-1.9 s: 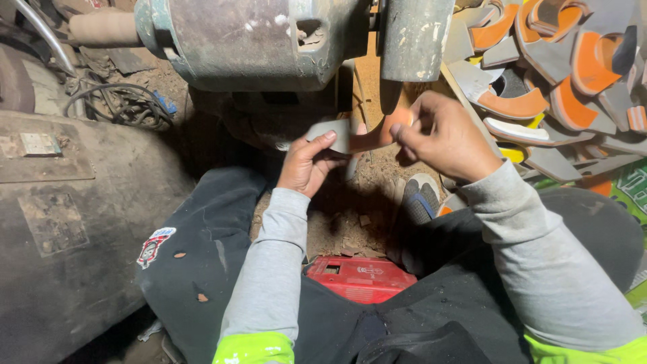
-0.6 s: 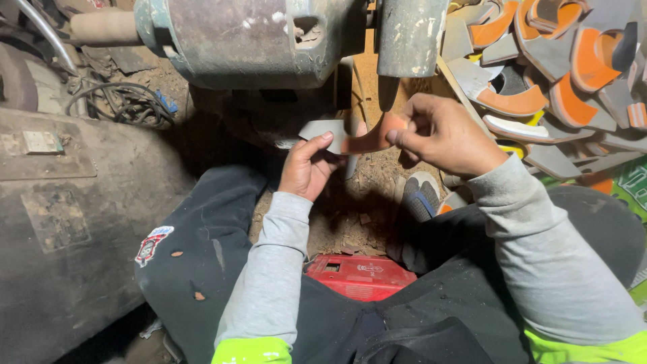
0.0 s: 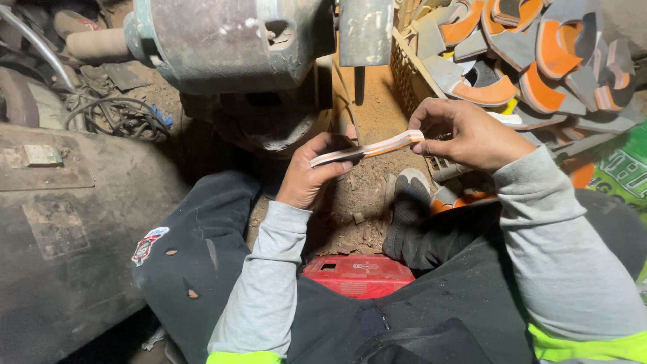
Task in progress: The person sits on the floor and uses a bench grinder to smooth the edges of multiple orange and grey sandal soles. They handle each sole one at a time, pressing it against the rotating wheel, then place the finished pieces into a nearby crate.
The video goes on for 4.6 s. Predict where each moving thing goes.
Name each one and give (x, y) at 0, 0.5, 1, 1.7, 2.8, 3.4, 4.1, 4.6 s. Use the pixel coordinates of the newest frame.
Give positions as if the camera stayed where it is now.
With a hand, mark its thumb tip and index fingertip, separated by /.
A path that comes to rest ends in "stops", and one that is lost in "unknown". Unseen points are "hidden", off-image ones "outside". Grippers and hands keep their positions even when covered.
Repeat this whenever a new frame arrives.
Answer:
orange and grey sandal sole: (366, 151) (361, 124) (349, 128) (512, 101) outside stops
orange and grey sandal sole: (350, 131) (350, 131) (350, 131) (350, 131) (358, 133) (381, 116) (345, 143) (473, 105)
left hand: (348, 167)/(348, 147) (332, 129)/(340, 115) (318, 127)/(324, 117) (344, 186)/(346, 177) (350, 165)/(320, 151) (376, 132)/(368, 140) (342, 173)/(318, 154) (411, 190)/(384, 162)
right hand: (415, 150)/(416, 137) (400, 97)/(402, 93) (379, 103)/(385, 99) (529, 73)/(534, 69) (408, 157)/(420, 142) (392, 148)/(404, 131) (406, 128)/(422, 114) (391, 130)/(388, 123)

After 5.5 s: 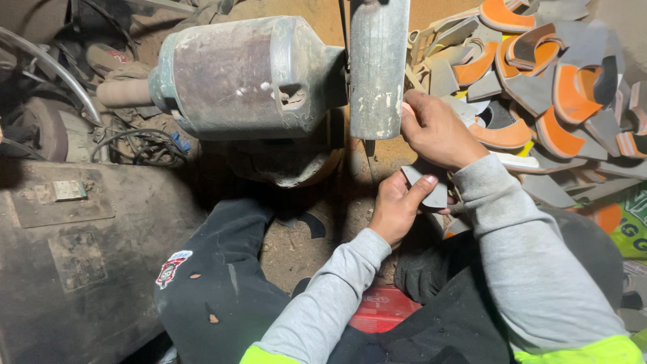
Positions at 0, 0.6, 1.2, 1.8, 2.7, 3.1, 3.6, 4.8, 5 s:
orange and grey sandal sole: (423, 174) (414, 172) (424, 175) (400, 176) (404, 151) (405, 144) (399, 142) (393, 164) (391, 164)
left hand: (431, 178)/(436, 177) (433, 200)/(428, 199) (434, 182)/(436, 183) (408, 202)/(400, 183) (457, 169)/(443, 152) (464, 163)/(450, 147) (463, 173)/(450, 155) (409, 183)/(413, 173) (404, 180)/(408, 178)
right hand: (399, 108)/(401, 111) (402, 137)/(401, 146) (394, 109)/(389, 103) (401, 147)/(394, 137) (399, 157)/(403, 136) (397, 151)/(395, 118) (390, 145)/(403, 124) (392, 123)/(388, 111) (394, 123)/(393, 115)

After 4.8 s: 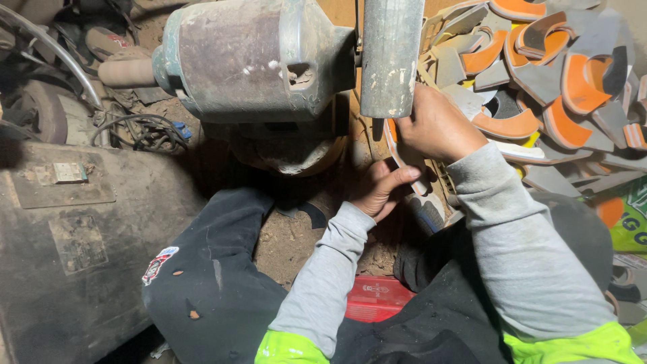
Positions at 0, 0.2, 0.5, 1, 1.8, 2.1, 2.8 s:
orange and grey sandal sole: (397, 154) (394, 153) (393, 150) (394, 148) (393, 152) (400, 153) (420, 156)
left hand: (413, 173)/(417, 163) (408, 169)/(411, 168) (404, 161)/(414, 164) (399, 150)/(412, 153) (409, 173)/(409, 160) (428, 183)/(432, 171) (461, 191)/(437, 170)
right hand: (397, 111)/(394, 99) (400, 111)/(399, 103) (388, 103)/(389, 89) (386, 99)/(390, 87) (393, 112)/(388, 93) (397, 124)/(392, 106) (417, 147)/(402, 127)

